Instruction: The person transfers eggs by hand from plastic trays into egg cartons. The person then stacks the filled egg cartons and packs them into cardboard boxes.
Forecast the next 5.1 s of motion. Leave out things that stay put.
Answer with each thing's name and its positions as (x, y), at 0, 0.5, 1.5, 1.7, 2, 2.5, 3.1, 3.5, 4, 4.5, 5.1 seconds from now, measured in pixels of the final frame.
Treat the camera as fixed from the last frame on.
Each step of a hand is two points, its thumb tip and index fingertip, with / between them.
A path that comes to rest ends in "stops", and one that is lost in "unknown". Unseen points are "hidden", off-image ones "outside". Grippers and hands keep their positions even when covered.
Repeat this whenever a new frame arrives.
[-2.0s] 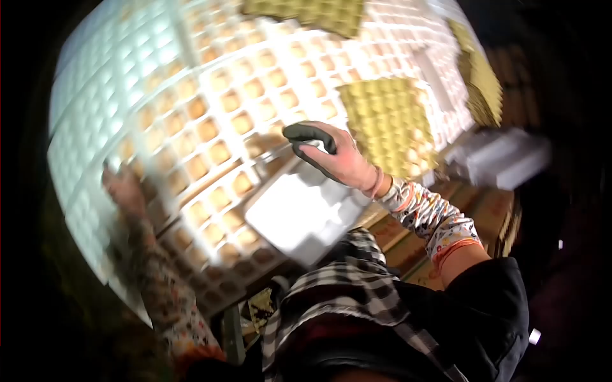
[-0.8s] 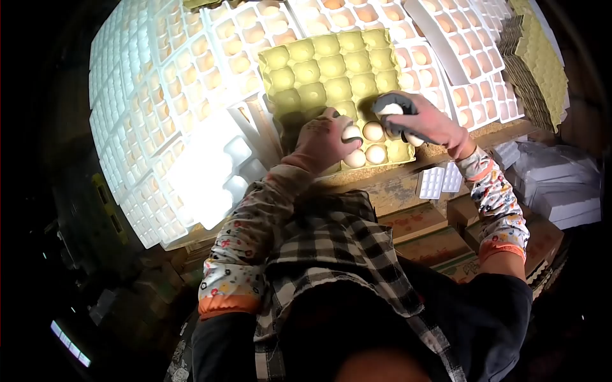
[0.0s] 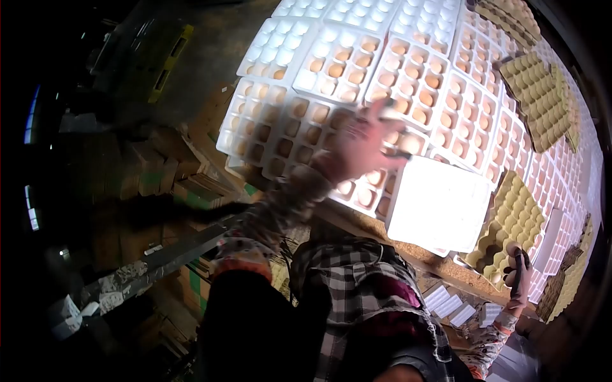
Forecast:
yellow pulp egg tray: (507, 229) (507, 229) (507, 229) (507, 229) (507, 229) (507, 229) (507, 229) (507, 229) (509, 233) (580, 297) (577, 276)
empty white foam egg tray: (440, 205) (440, 205) (440, 205) (440, 205) (440, 205) (429, 200) (442, 221) (442, 221) (429, 203) (450, 202) (450, 202)
yellow pulp egg tray: (535, 98) (535, 98) (535, 98) (535, 98) (535, 98) (535, 98) (535, 98) (535, 98) (535, 98) (535, 98) (547, 107)
egg: hidden hidden hidden (501, 278) (515, 292) hidden hidden hidden hidden hidden hidden
egg: hidden hidden hidden (509, 272) (509, 272) (514, 269) (325, 57) hidden hidden hidden hidden
left hand: (401, 163)/(400, 129) (324, 51)/(329, 44) (285, 42)/(258, 40) (435, 115)/(432, 86) (491, 293)/(507, 280) (464, 272)/(475, 246) (303, 54)/(292, 42) (300, 55)/(290, 42) (419, 174)/(417, 153) (514, 195)/(525, 169) (554, 158)/(561, 142)
right hand: (521, 253)/(517, 249) (353, 40)/(347, 27) (498, 241)/(508, 235) (501, 290)/(515, 281) (519, 295)/(519, 287) (515, 276)/(520, 268) (325, 46)/(325, 47) (338, 65)/(358, 48) (474, 237)/(491, 233) (582, 284)/(583, 287) (568, 276)/(571, 277)

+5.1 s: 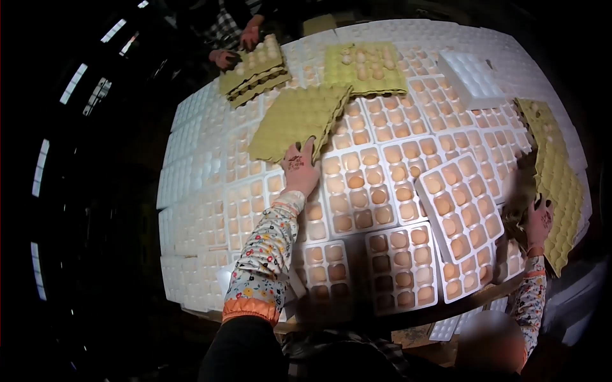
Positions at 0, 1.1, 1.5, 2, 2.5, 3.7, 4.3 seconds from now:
yellow pulp egg tray: (298, 122) (557, 208) hidden hidden hidden hidden hidden
stack of empty pulp egg trays: (528, 196) (560, 223) (570, 213) (555, 210) (487, 280) outside outside
left hand: (318, 163)/(310, 140) (535, 242)/(551, 233) (556, 228)/(560, 202) (535, 193)/(528, 187) (414, 348)/(403, 329) outside outside
right hand: (531, 208)/(539, 200) (568, 290)/(573, 280) (569, 259)/(571, 243) (538, 250)/(534, 240) (438, 302)/(430, 293) (225, 375)/(229, 373) (244, 377)/(243, 379)

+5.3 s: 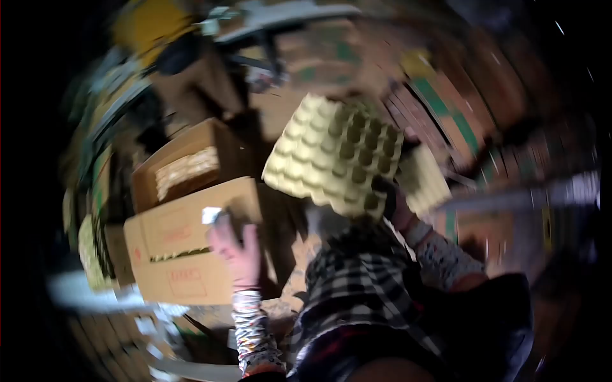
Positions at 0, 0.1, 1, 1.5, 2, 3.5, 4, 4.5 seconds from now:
yellow pulp egg tray: (333, 155) (366, 154) (344, 137) stops
cardboard box of eggs: (196, 244) (196, 244) (197, 252) (187, 270) (178, 258) stops
pale yellow pulp cover tray: hidden hidden hidden (147, 283) (136, 272) (158, 147) (202, 122) (330, 118)
pale yellow pulp cover tray: hidden hidden hidden (172, 273) (186, 269) (199, 110) (358, 80) (402, 116)
left hand: (252, 229)/(229, 218) (249, 228)/(228, 217) (202, 247)/(192, 237) (191, 280)/(194, 287) (150, 264)/(154, 268) (174, 212)/(142, 209) (306, 160)/(267, 135) (439, 170)/(404, 143)
right hand: (382, 185)/(369, 178) (400, 197)/(396, 189) (334, 190)/(325, 178) (190, 244)/(168, 229) (183, 258)/(177, 236) (243, 143)/(215, 153) (382, 120)/(375, 128) (403, 157)/(388, 155)

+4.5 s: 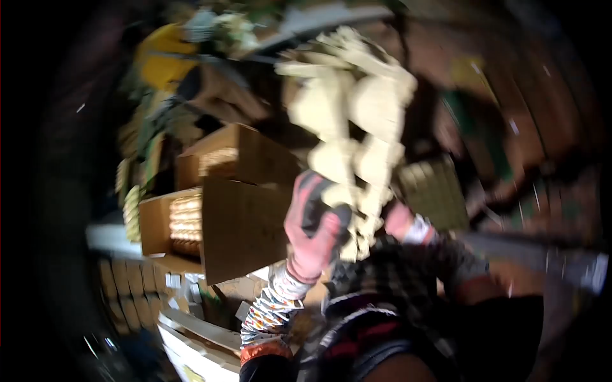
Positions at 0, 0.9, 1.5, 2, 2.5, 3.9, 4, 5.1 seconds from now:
pale yellow pulp cover tray: (320, 134) (353, 150) (353, 150) (353, 150) (353, 150) hidden hidden hidden
pulp trays filled with eggs: (203, 225) (203, 225) (203, 225) (238, 218) (244, 226) (211, 232) (206, 226) outside
left hand: (340, 215)/(322, 178) (200, 237)/(180, 236) (214, 258)/(212, 258) (189, 238)/(197, 247) (216, 267)/(229, 259) (186, 268)/(194, 257) (187, 281)/(195, 270) outside
right hand: (371, 184)/(357, 179) (403, 153)/(407, 144) (201, 206)/(210, 200) (198, 199)/(213, 193) (207, 195)/(218, 194) (185, 197)/(182, 195) (181, 200)/(176, 196) outside

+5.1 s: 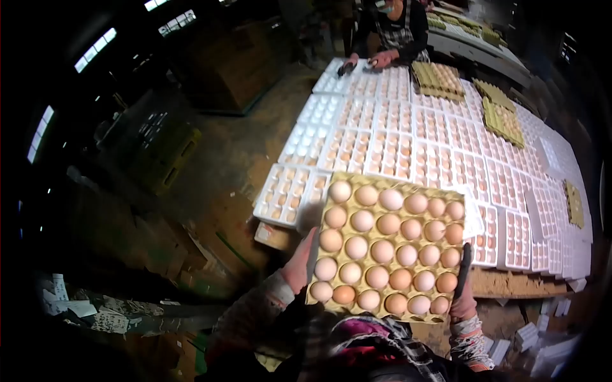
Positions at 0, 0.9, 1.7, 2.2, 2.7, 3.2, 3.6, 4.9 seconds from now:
pulp trays filled with eggs: (390, 248) (360, 191) stops
egg: hidden hidden hidden hidden hidden (314, 129) (334, 144) hidden
left hand: (321, 228)/(344, 226) (308, 204)/(315, 187) (311, 191)/(314, 173) (313, 178)/(318, 159) (287, 149)/(294, 143) (304, 117)/(302, 110) (311, 136)/(315, 134) (320, 105)/(318, 103)
right hand: (455, 271)/(463, 242) (346, 178)/(352, 164) (318, 197)/(324, 180) (328, 176)/(328, 162) (302, 142)/(298, 137) (320, 105)/(323, 106) (339, 145)/(341, 142) (361, 91)/(362, 89)

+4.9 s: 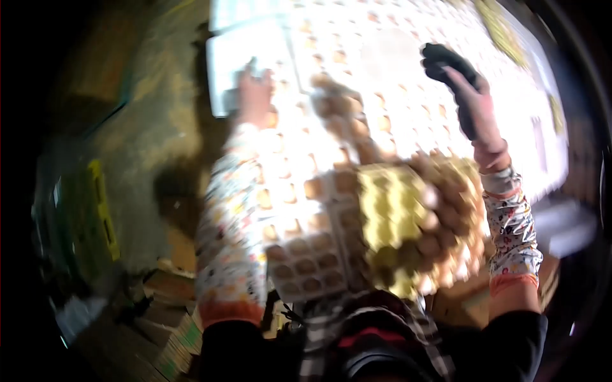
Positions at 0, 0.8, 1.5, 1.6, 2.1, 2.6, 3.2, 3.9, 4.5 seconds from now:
egg: hidden hidden hidden hidden hidden hidden (473, 211) (468, 246) (358, 142)
egg: hidden hidden hidden hidden hidden hidden (480, 250) (506, 211) hidden
left hand: (273, 70)/(259, 62) (464, 202)/(449, 177) (428, 238)/(421, 212) (428, 244)/(422, 215) (229, 96)/(233, 76) (227, 58)/(209, 51) (475, 224)/(476, 198) (479, 253)/(467, 225) (350, 160)/(335, 127)
right hand: (446, 67)/(431, 48) (473, 193)/(468, 175) (451, 228)/(449, 205) (454, 228)/(452, 204) (251, 66)/(241, 60) (393, 48)/(380, 39) (474, 279)/(479, 262) (500, 207)/(503, 199) (490, 210)/(489, 181)

